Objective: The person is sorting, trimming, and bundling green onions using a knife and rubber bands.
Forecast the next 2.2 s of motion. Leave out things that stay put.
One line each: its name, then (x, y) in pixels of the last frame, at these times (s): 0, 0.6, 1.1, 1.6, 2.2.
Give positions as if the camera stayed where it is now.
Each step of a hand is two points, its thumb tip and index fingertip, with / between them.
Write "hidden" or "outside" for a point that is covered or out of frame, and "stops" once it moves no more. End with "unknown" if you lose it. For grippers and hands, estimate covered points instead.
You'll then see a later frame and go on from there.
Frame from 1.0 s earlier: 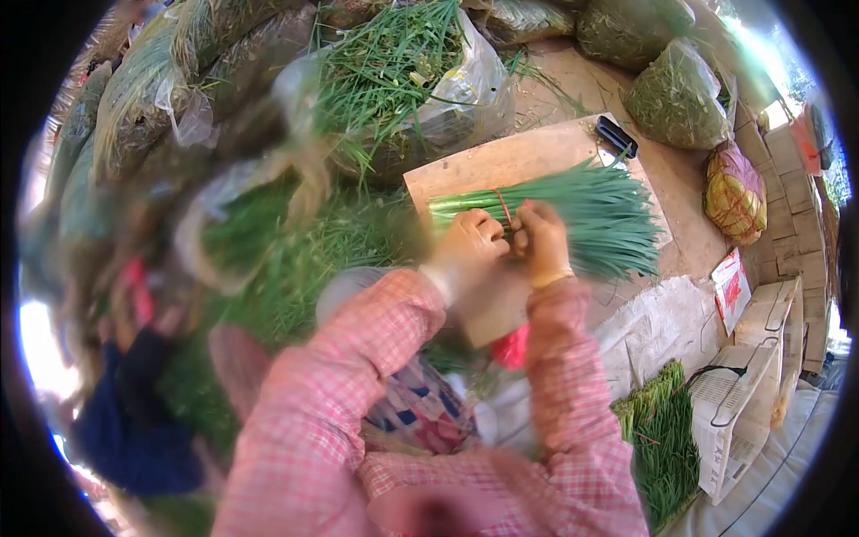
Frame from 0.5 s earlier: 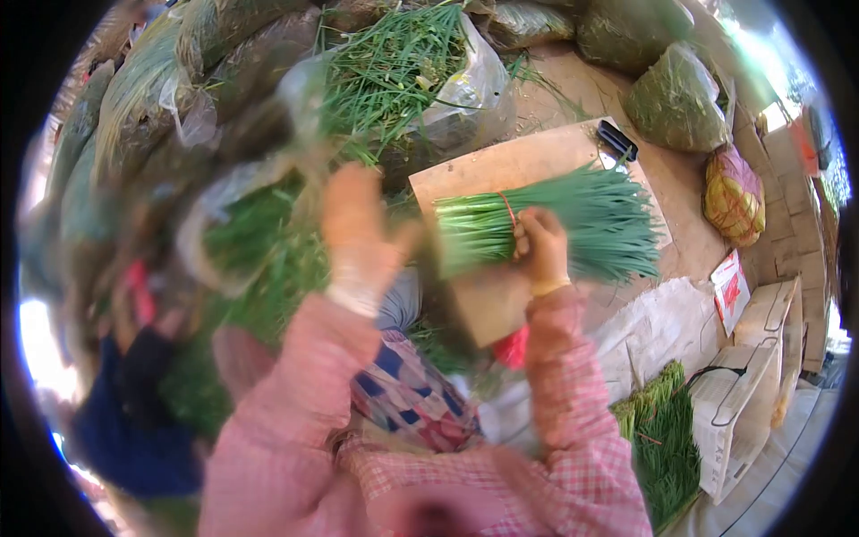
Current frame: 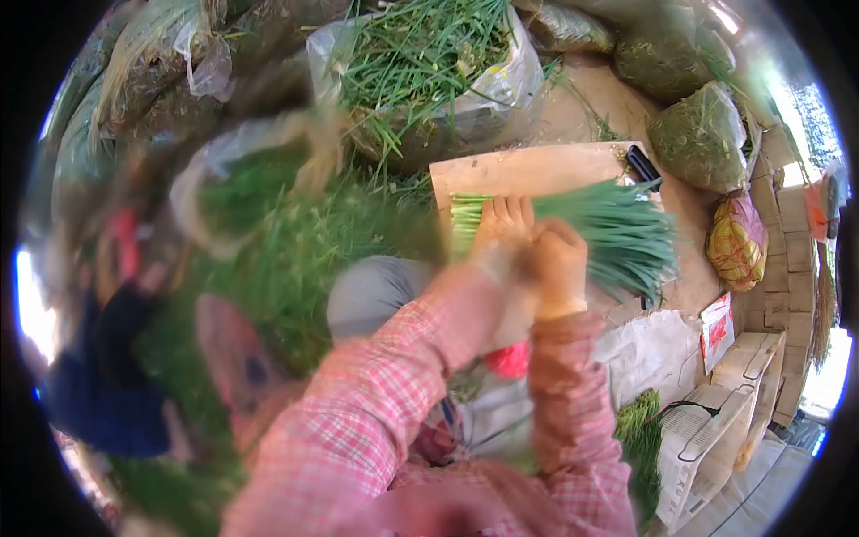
bunch of green onions with red tie: (557, 228) (541, 209) (545, 217) (562, 242) (536, 230)
left hand: (521, 226)/(519, 205) (521, 226)/(517, 197) (538, 287)/(538, 255) (552, 252)/(528, 213) (551, 296)/(577, 255)
right hand: (537, 246)/(530, 245) (536, 265)/(531, 268) (562, 238)/(558, 224) (556, 229)/(570, 227) (637, 287)/(639, 279)

